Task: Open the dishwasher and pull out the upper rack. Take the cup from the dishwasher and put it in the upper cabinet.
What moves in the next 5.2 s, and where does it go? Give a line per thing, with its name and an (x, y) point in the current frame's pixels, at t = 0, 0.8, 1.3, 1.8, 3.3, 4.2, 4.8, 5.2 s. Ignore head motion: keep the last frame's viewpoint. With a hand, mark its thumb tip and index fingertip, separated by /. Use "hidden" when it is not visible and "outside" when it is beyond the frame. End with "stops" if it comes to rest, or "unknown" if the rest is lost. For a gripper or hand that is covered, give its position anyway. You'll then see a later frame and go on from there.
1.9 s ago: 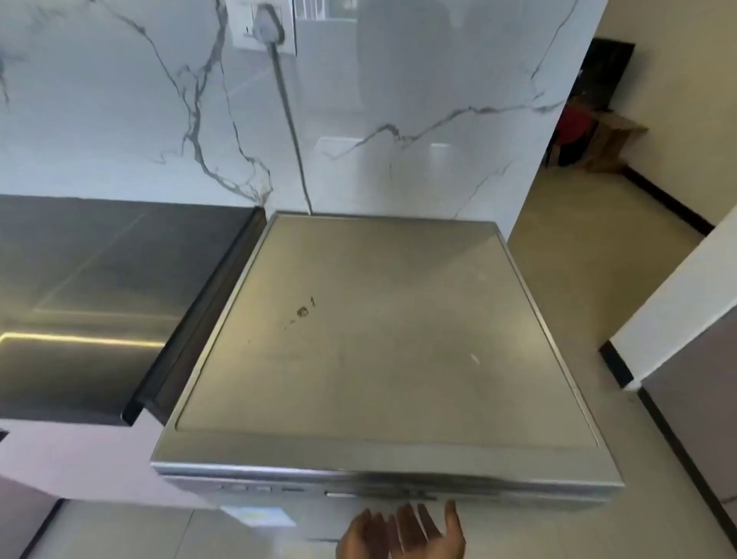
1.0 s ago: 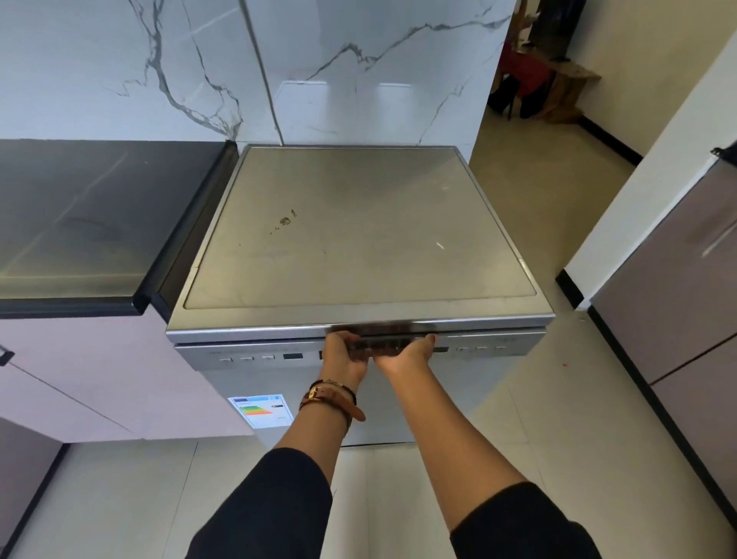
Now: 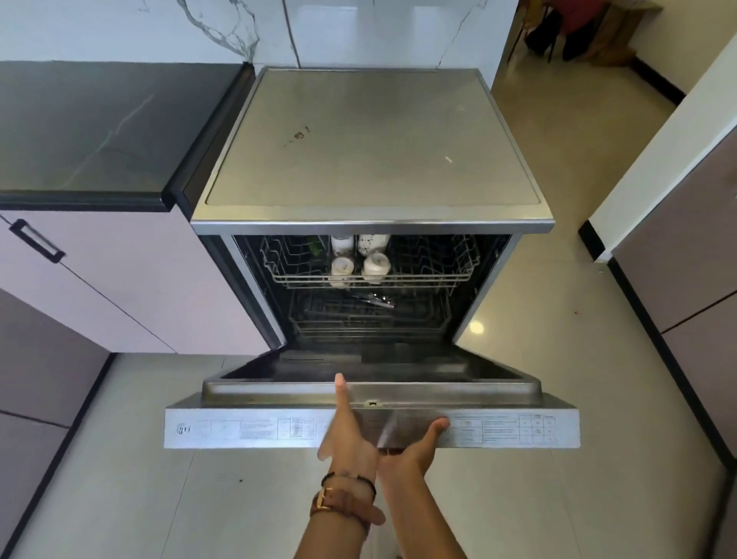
steel dishwasher door: (371, 392) (364, 433) (365, 464) (366, 469) (372, 433) stops
upper wire dishwasher rack: (368, 262) (368, 262) (368, 262) (368, 262) (368, 262) (368, 262) (370, 303) (369, 306)
left hand: (343, 374)/(352, 402) (363, 465)/(353, 441) outside outside (350, 295)/(356, 261) (341, 293)/(347, 285) (339, 367)/(344, 358) (363, 363)/(344, 368)
right hand: (414, 402)/(402, 423) (364, 467)/(382, 435) outside/(385, 520) outside/(382, 538) (387, 297)/(390, 268) (388, 291)/(388, 287) (412, 390)/(403, 381) (379, 368)/(390, 358)

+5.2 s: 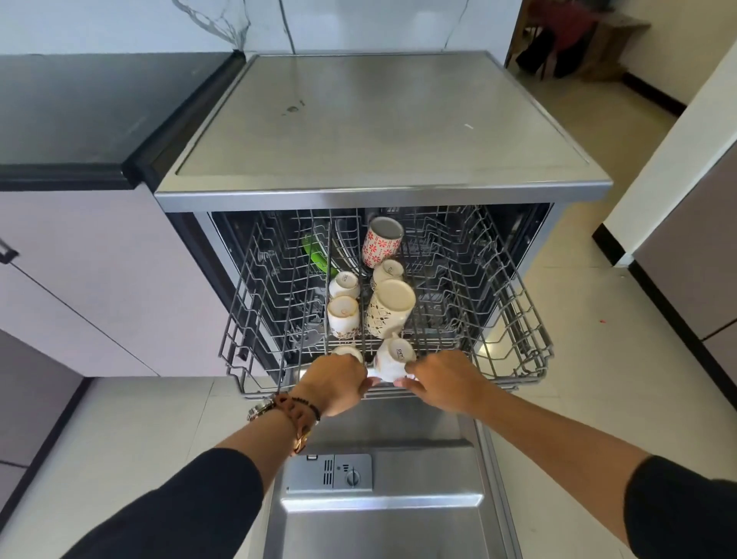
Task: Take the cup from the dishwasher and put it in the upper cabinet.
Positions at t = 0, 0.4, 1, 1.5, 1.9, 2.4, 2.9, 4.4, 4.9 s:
small white cup with dark sprig motif: (347, 357) (348, 352) (350, 346) (229, 54) hidden hidden hidden outside hidden
white faceted cup with pink motif: (394, 358) (389, 360) (374, 345) (336, 32) hidden hidden outside hidden hidden
left hand: (375, 372)/(351, 380) (352, 372)/(356, 340) (350, 364)/(349, 319) (262, 79)/(243, 11) unknown
right hand: (395, 378)/(408, 365) (383, 373)/(381, 326) (374, 366)/(371, 318) (311, 58)/(311, 4) unknown

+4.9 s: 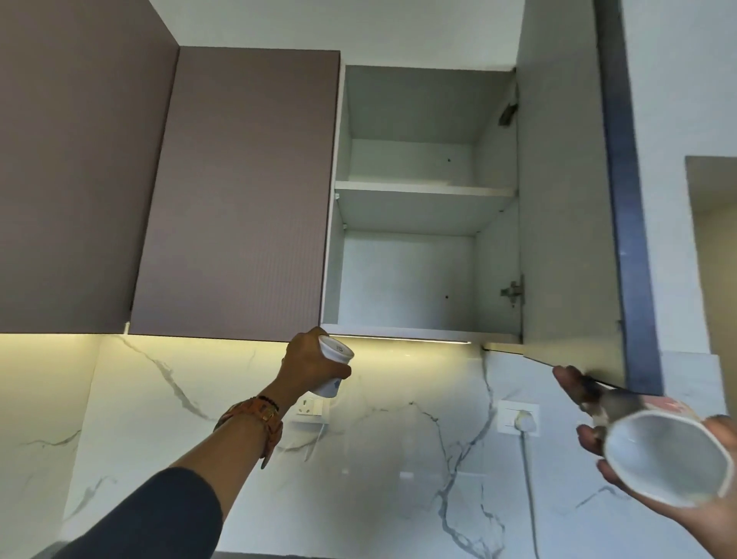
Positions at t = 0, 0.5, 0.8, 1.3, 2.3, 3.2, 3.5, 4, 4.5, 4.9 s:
brown cabinet door with paper drawing: (584, 199) (652, 203) stops
small white cup with dark sprig motif: (306, 352) (347, 326) (370, 312) (364, 303) (356, 314) hidden hidden hidden hidden hidden
white faceted cup with pink motif: (433, 370) (477, 357) (502, 349) (393, 296) (377, 316) hidden hidden hidden hidden hidden

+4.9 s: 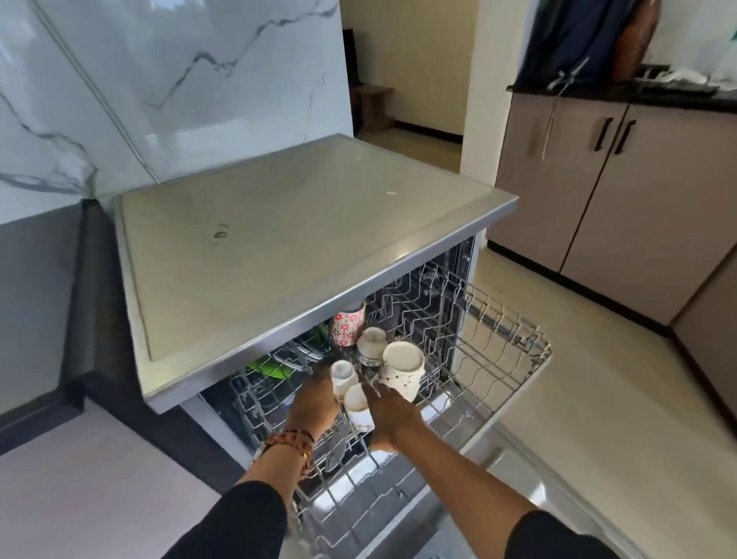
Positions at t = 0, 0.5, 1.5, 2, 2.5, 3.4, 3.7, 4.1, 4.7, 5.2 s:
small white cup with patterned band: (342, 377) (344, 375) (336, 402) outside hidden hidden hidden hidden hidden hidden
white cup with colourful floral print: (359, 407) (356, 407) (385, 396) hidden hidden hidden hidden outside hidden hidden
left hand: (330, 396)/(333, 372) (348, 383)/(343, 364) (361, 417)/(335, 380) unknown
right hand: (372, 443)/(366, 378) (370, 411)/(354, 371) (374, 431)/(387, 361) unknown

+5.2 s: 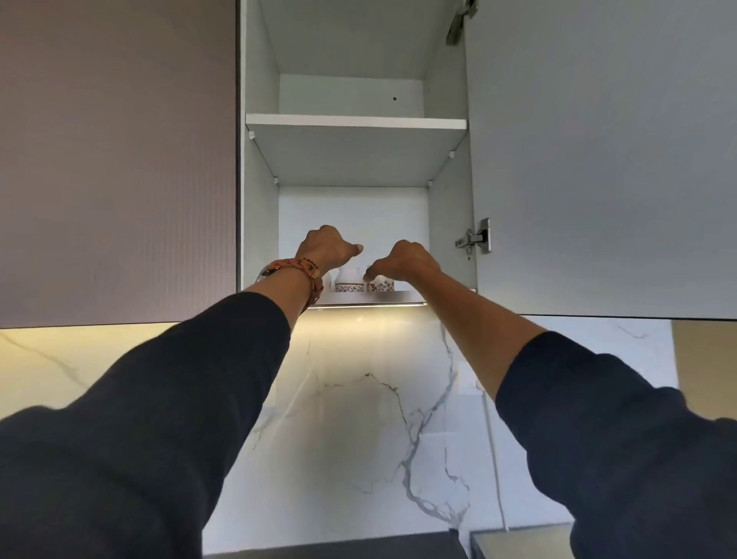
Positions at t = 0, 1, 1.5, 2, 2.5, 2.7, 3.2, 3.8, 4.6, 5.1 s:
left hand: (362, 242)/(333, 246) outside/(640, 484) outside outside outside outside outside outside outside unknown
right hand: (364, 274)/(390, 265) outside outside outside outside outside outside outside outside unknown

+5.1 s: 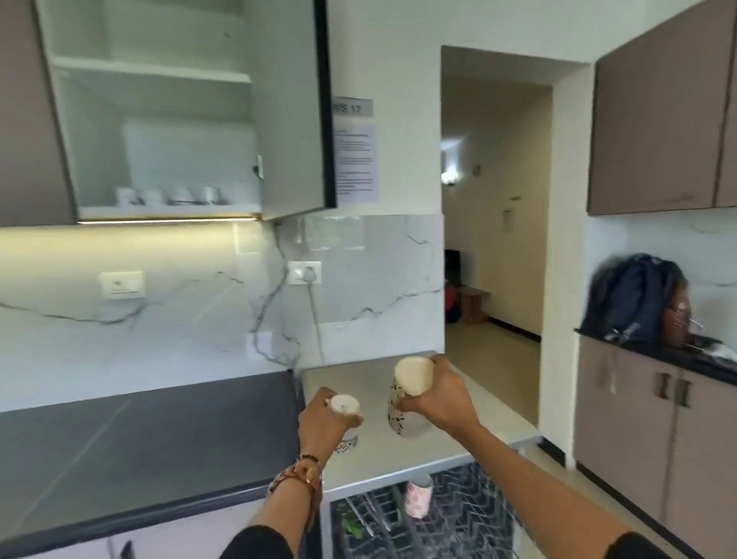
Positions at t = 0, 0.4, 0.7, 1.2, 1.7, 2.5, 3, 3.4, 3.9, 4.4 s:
small white cup with patterned band: (343, 422) (168, 319) (72, 245) (85, 180) (119, 193) (117, 196) (117, 196) (108, 196) stops
large cream speckled mug: (411, 395) (250, 313) (180, 234) (175, 158) (214, 176) (225, 192) stops
left hand: (363, 419)/(343, 403) (194, 311)/(171, 299) (102, 237)/(84, 227) (108, 170)/(94, 167) (135, 183)/(115, 181) (131, 190)/(115, 186) (131, 186)/(109, 183) (128, 161)/(107, 159) (141, 206)/(122, 205) (273, 314)/(253, 306)
right hand: (391, 404)/(424, 364) (227, 315)/(269, 279) (155, 229)/(203, 209) (157, 148)/(182, 147) (196, 170)/(219, 165) (211, 187)/(234, 180) (211, 187)/(229, 184) (179, 166)/(218, 160) (162, 223)/(207, 208) (276, 331)/(326, 314)

